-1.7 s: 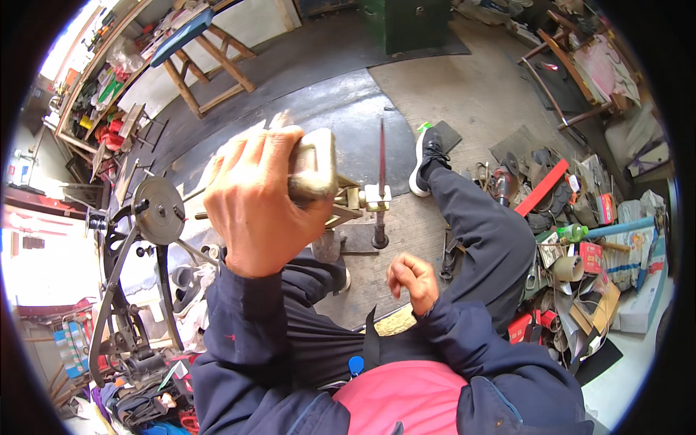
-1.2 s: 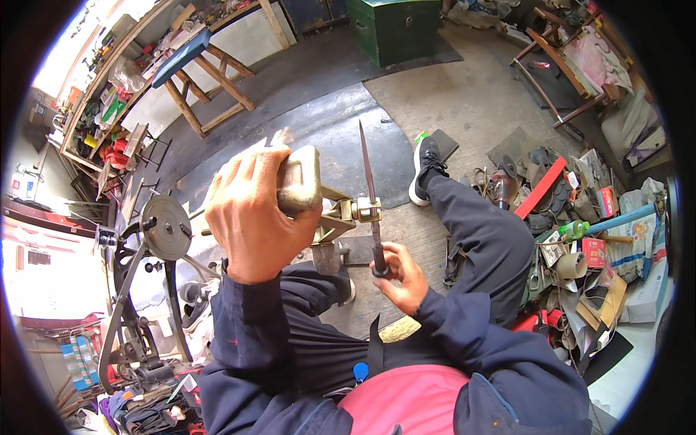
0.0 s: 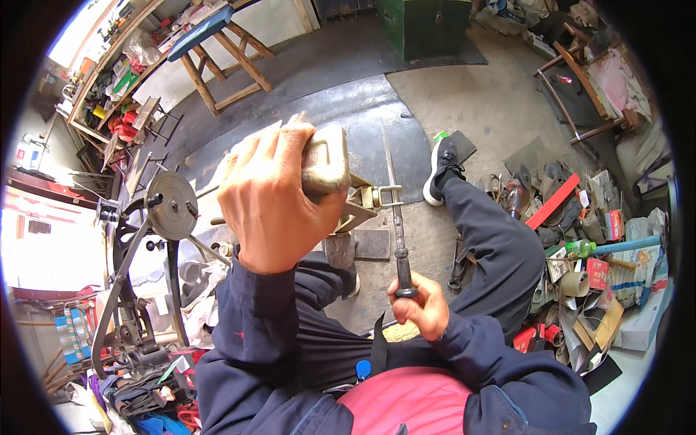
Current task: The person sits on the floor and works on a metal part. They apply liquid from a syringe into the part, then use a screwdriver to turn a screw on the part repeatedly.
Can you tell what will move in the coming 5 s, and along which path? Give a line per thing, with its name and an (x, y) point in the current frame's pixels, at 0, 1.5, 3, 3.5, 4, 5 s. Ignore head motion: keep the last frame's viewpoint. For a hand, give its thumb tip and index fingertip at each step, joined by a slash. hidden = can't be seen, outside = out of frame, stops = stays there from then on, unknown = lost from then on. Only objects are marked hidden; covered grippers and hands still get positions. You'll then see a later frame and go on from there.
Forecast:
metal scissor jack: (339, 187) (351, 187) (353, 191) (349, 188) (351, 187) (359, 193)
long black-handled screwdriver: (397, 215) (409, 195) (407, 222) (384, 248) (401, 210) (410, 189)
left hand: (322, 175)/(310, 131) (349, 183)/(334, 137) (344, 182)/(338, 140) (338, 173)/(328, 131) (338, 178)/(329, 135) (345, 187)/(340, 142)
right hand: (393, 304)/(389, 291) (394, 216)/(443, 196) (386, 160)/(381, 176) (389, 316)/(413, 298) (385, 128)/(378, 143) (398, 102)/(402, 98)

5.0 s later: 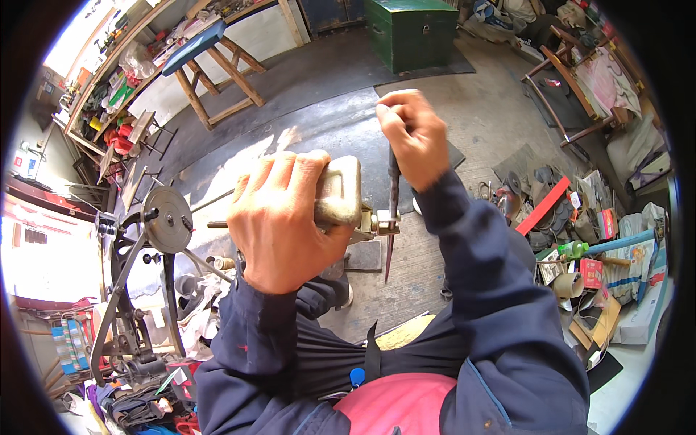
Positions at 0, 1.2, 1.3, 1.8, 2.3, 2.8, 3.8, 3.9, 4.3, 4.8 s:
metal scissor jack: (343, 207) (343, 208) (343, 207) (342, 200) (306, 208) (306, 205) (326, 217) (326, 218) (321, 217) (308, 229)
long black-handled screwdriver: (393, 201) (395, 225) (405, 232) (395, 237) (408, 244) (419, 252) (422, 254) (415, 258) (390, 279) hidden
left hand: (330, 201)/(323, 159) (333, 198)/(327, 164) (337, 201)/(328, 162) (339, 195)/(319, 157) (360, 195)/(341, 168) (358, 186)/(336, 160) (366, 202)/(350, 173) (364, 204)/(351, 174) (366, 201)/(348, 173) (378, 222)/(353, 203)
right hand: (381, 117)/(385, 113) (379, 147)/(380, 150) (381, 200)/(374, 216) (382, 327)/(400, 311) (391, 177)/(385, 174) (419, 320)/(426, 316) (422, 317)/(446, 276) (408, 312)/(435, 273) (379, 314)/(399, 267) (436, 119)/(447, 98)

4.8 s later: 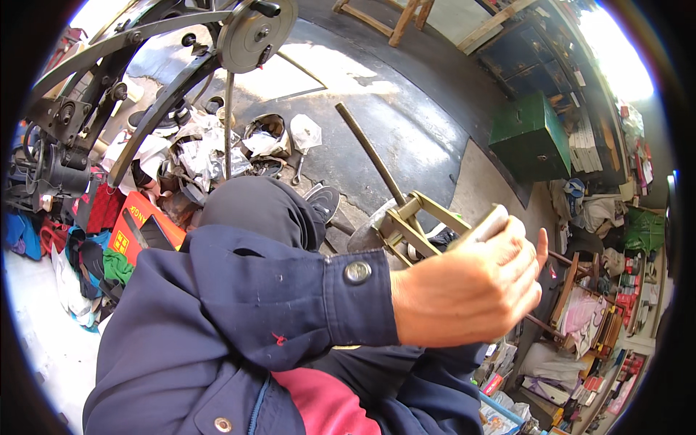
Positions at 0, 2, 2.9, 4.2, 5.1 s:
metal scissor jack: (435, 231) (498, 285) (490, 256) (487, 269) (491, 284)
long black-handled screwdriver: hidden hidden (457, 294) (419, 264) (426, 276)
left hand: (504, 299)/(509, 273) (488, 268)/(524, 251) (479, 240)/(521, 219) (481, 250)/(524, 239) (481, 270)/(521, 254)
right hand: (526, 242)/(536, 235) (410, 258)/(384, 260) (386, 337)/(424, 331) (392, 286)/(365, 283) (484, 216)/(473, 216)

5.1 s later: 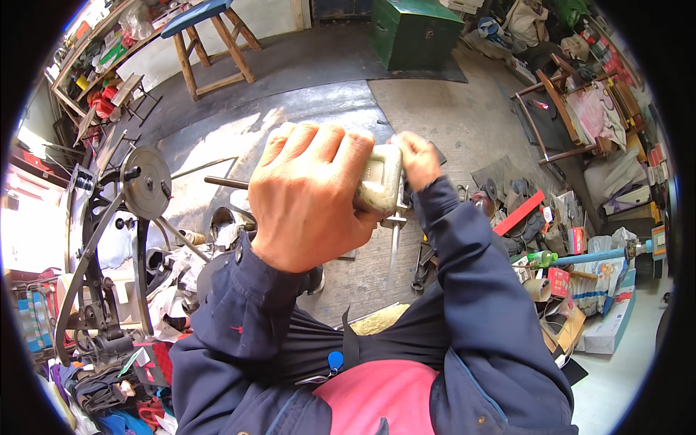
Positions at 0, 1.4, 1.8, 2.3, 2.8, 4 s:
metal scissor jack: (375, 194) (377, 187) (373, 177) (338, 191) (367, 191) (323, 179)
long black-handled screwdriver: (397, 220) (412, 212) (400, 233) (422, 243) (400, 212) (369, 216)
left hand: (362, 190)/(366, 148) (364, 183)/(361, 145) (362, 177)/(359, 137) (390, 190)/(381, 149) (387, 188)/(367, 135) (330, 164)/(337, 92)
right hand: (391, 134)/(388, 142) (396, 233)/(373, 246) (377, 313)/(384, 319) (409, 141)/(408, 141) (378, 261)/(365, 262) (345, 287)/(342, 268)

